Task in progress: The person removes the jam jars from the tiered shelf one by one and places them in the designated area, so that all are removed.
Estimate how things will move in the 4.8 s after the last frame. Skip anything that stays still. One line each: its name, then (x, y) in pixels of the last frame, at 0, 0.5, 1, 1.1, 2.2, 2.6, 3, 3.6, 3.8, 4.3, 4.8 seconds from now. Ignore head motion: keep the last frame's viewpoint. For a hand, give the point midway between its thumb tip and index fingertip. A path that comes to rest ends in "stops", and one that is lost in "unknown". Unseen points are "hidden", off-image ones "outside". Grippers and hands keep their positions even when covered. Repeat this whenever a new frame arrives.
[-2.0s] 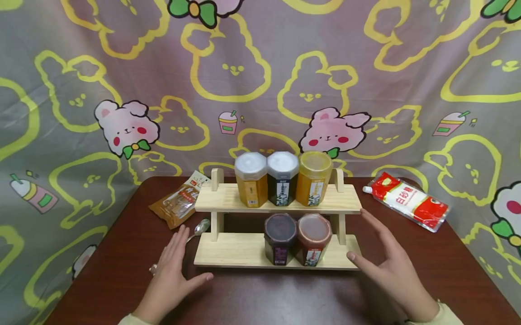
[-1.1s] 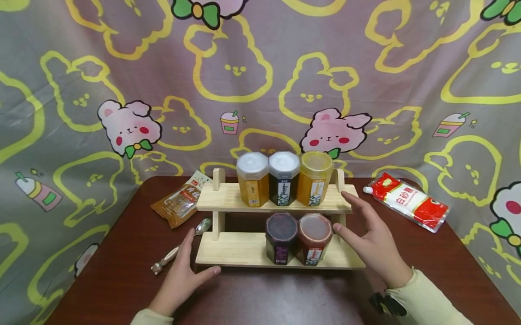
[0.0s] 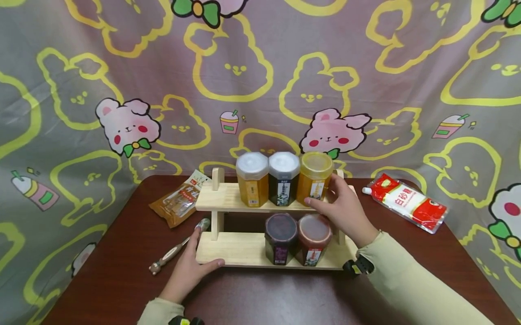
yellow jam jar with yellow lid: (315, 178) (314, 178) (316, 179) (317, 179) (338, 180) (351, 181) (360, 183) (380, 193) (390, 194) (398, 194) (408, 199)
right hand: (313, 187) (310, 184) (313, 184) (315, 185) (333, 184) (343, 183) (353, 186) (373, 196) (382, 197) (392, 196) (404, 202)

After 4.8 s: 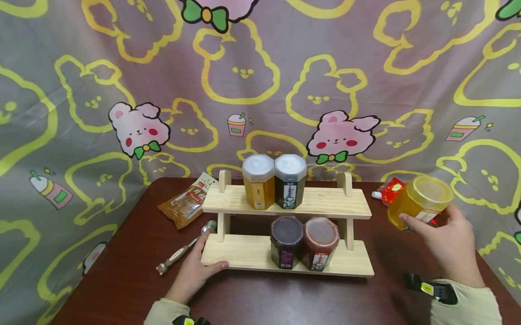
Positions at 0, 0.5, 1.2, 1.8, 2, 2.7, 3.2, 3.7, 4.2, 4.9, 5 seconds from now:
yellow jam jar with yellow lid: (419, 203) (422, 207) (417, 215) (416, 223) (416, 224) (419, 223) (419, 221) stops
right hand: (416, 206) (418, 211) (415, 219) (417, 223) (417, 224) (416, 223) (417, 221) (422, 222) (423, 221) (437, 213) (440, 211)

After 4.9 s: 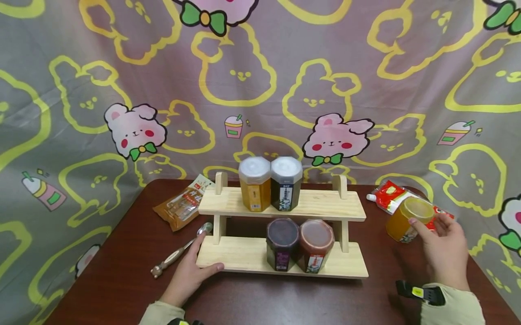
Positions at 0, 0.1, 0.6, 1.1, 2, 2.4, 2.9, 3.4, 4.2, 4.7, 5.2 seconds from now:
right hand: (430, 214) (432, 213) (431, 209) (425, 204) (409, 201) (399, 196) (374, 183) (345, 183) (310, 186) (296, 190) (292, 190)

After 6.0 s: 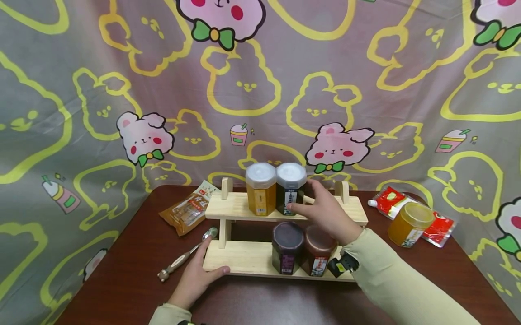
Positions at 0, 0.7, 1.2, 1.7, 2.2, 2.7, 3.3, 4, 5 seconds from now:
dark jam jar with white lid: (290, 189) (290, 189) (290, 189) (292, 190) (293, 190) (293, 190) (307, 192) (324, 195) (346, 196)
right hand: (295, 192) (292, 190) (293, 189) (297, 191) (294, 184) (293, 184) (306, 185) (324, 188) (346, 191)

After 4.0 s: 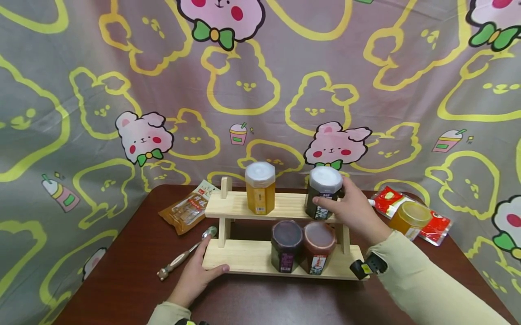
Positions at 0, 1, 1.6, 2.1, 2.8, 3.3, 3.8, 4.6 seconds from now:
dark jam jar with white lid: (323, 193) (345, 195) (354, 198) (359, 198) (359, 198) (362, 198) (371, 200) (388, 209)
right hand: (323, 186) (344, 190) (354, 192) (358, 193) (351, 195) (355, 197) (363, 198) (378, 207)

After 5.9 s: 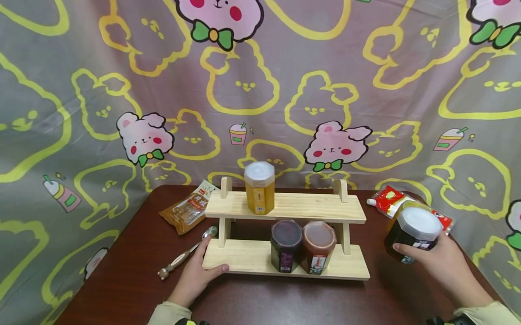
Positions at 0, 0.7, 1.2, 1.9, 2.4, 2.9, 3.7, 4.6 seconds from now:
dark jam jar with white lid: (413, 235) (424, 249) (436, 259) (447, 270) (449, 272) (445, 270) (435, 259) (427, 249)
right hand: (408, 233) (423, 245) (435, 257) (450, 271) (451, 273) (443, 268) (434, 256) (425, 245)

